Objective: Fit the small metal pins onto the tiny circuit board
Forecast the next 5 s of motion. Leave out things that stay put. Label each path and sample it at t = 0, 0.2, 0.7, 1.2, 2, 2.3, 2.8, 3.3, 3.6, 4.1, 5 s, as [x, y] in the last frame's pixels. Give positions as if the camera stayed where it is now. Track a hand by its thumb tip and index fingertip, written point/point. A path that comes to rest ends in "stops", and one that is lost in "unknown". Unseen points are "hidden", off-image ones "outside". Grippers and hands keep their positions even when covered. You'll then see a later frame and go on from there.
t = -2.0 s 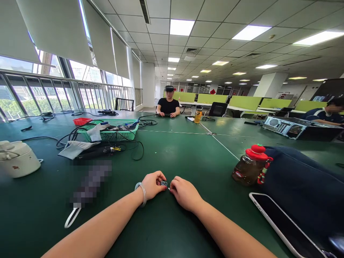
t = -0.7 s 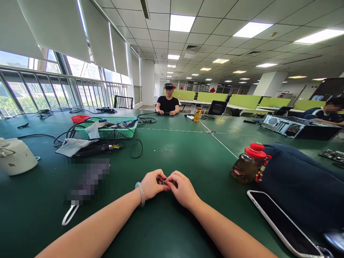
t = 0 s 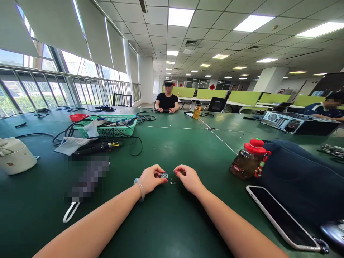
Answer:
tiny blue circuit board: [164, 176] [163, 175] [163, 176] [164, 179] [159, 171] [160, 174] [160, 173] [163, 178] [164, 179] [163, 176] [162, 175]
left hand: [167, 181]/[164, 175] [166, 178]/[163, 172] [166, 181]/[166, 174] [169, 185]/[166, 178] [163, 174]/[161, 169] [164, 177]/[163, 171] [164, 177]/[163, 172] [166, 183]/[164, 176] [168, 185]/[164, 178] [169, 183]/[164, 175] [167, 180]/[163, 175]
right hand: [175, 173]/[174, 173] [175, 178]/[174, 176] [172, 177]/[172, 179] [168, 177]/[166, 180] [170, 190]/[167, 181] [167, 193]/[165, 192] [176, 175]/[176, 176] [178, 176]/[177, 178] [169, 181]/[169, 184] [169, 176]/[166, 177] [168, 177]/[165, 177]

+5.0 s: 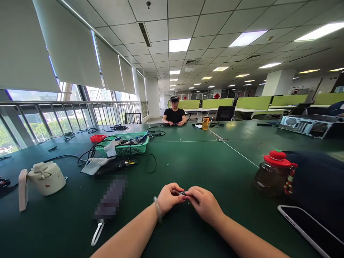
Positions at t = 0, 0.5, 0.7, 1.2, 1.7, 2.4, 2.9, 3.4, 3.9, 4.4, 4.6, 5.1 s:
tiny blue circuit board: [182, 193] [185, 196] [183, 195] [184, 195] [178, 187] [179, 188] [179, 188] [180, 188] [172, 182] [174, 184] [173, 184] [184, 196]
left hand: [188, 198]/[183, 193] [190, 201]/[185, 195] [189, 199]/[185, 193] [190, 196]/[188, 193] [181, 187]/[180, 184] [181, 187]/[181, 184] [181, 187]/[181, 185] [182, 187]/[182, 185] [174, 181]/[174, 177] [176, 184]/[175, 180] [177, 185]/[176, 181] [187, 201]/[185, 193]
right hand: [188, 195]/[185, 196] [191, 197]/[188, 198] [191, 198]/[185, 196] [191, 198]/[184, 196] [232, 168]/[214, 168] [229, 172]/[212, 172] [225, 173]/[209, 174] [222, 174]/[207, 175] [239, 171]/[220, 171] [234, 171]/[216, 171] [212, 179]/[202, 174] [192, 207]/[190, 208]

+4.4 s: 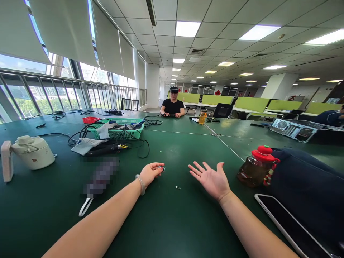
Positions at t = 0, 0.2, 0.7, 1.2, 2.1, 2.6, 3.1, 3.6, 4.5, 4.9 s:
tiny blue circuit board: [163, 168] [163, 169] [171, 180] [171, 182] [172, 180] [172, 181] [172, 183] [174, 184] [174, 181] [171, 182]
left hand: [165, 168]/[165, 165] [166, 170]/[165, 166] [174, 184]/[173, 178] [174, 187]/[172, 181] [173, 184]/[174, 178] [173, 185]/[173, 179] [175, 190]/[173, 182] [178, 192]/[176, 184] [177, 184]/[177, 179] [170, 183]/[174, 179]
right hand: [221, 161]/[205, 161] [199, 166]/[191, 162] [178, 190]/[175, 191] [181, 188]/[182, 189] [182, 184]/[178, 186] [186, 186]/[179, 189] [183, 183]/[181, 186] [180, 182]/[176, 185] [177, 185]/[177, 184] [171, 190]/[173, 189]

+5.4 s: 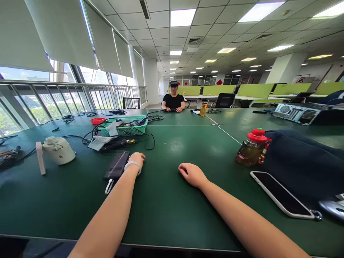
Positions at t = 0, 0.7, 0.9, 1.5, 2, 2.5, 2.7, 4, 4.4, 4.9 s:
tiny blue circuit board: hidden hidden hidden hidden [178, 163] [178, 165] [177, 165] [174, 169] stops
left hand: [143, 161]/[146, 159] [174, 160]/[177, 158] [182, 162]/[184, 160] [175, 161]/[177, 161] [179, 168]/[181, 161] [179, 171]/[183, 162] [176, 170]/[181, 163] [179, 175]/[176, 169] stops
right hand: [180, 169]/[179, 171] [179, 174]/[179, 167] [178, 174]/[179, 168] [183, 168]/[183, 168] [182, 164]/[181, 164] [180, 167]/[180, 166] [180, 169]/[178, 168] stops

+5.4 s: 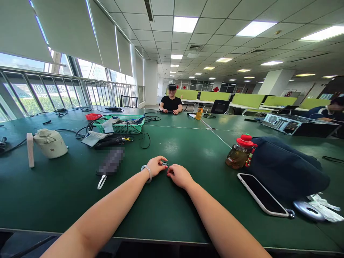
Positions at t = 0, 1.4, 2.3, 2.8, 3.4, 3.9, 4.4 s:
left hand: [167, 167]/[167, 162] [170, 170]/[168, 164] [174, 168]/[171, 165] [173, 173]/[171, 167] [173, 170]/[172, 165] [157, 161]/[159, 157] [142, 156]/[142, 156]
right hand: [169, 174]/[168, 175] [172, 166]/[169, 165] [177, 169]/[175, 165] [178, 165]/[177, 167] [173, 168]/[172, 166] [169, 170]/[170, 169] [176, 164]/[175, 167]

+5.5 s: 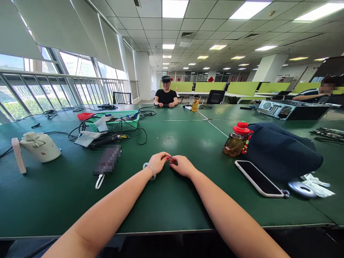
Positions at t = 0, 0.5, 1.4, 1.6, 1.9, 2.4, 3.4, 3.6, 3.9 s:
tiny blue circuit board: hidden hidden [167, 157] [161, 154] [159, 155] [161, 156] [162, 159] stops
left hand: [168, 157]/[171, 158] [166, 157]/[170, 154] [170, 160]/[172, 153] [164, 157]/[167, 154] [163, 156]/[163, 155] [162, 159]/[165, 157] stops
right hand: [171, 165]/[171, 165] [175, 155]/[173, 155] [170, 157]/[171, 158] [174, 160]/[174, 160] [173, 168]/[173, 164] [175, 161]/[174, 163] [172, 164]/[172, 165] [173, 162]/[173, 164] [171, 165]/[172, 166]

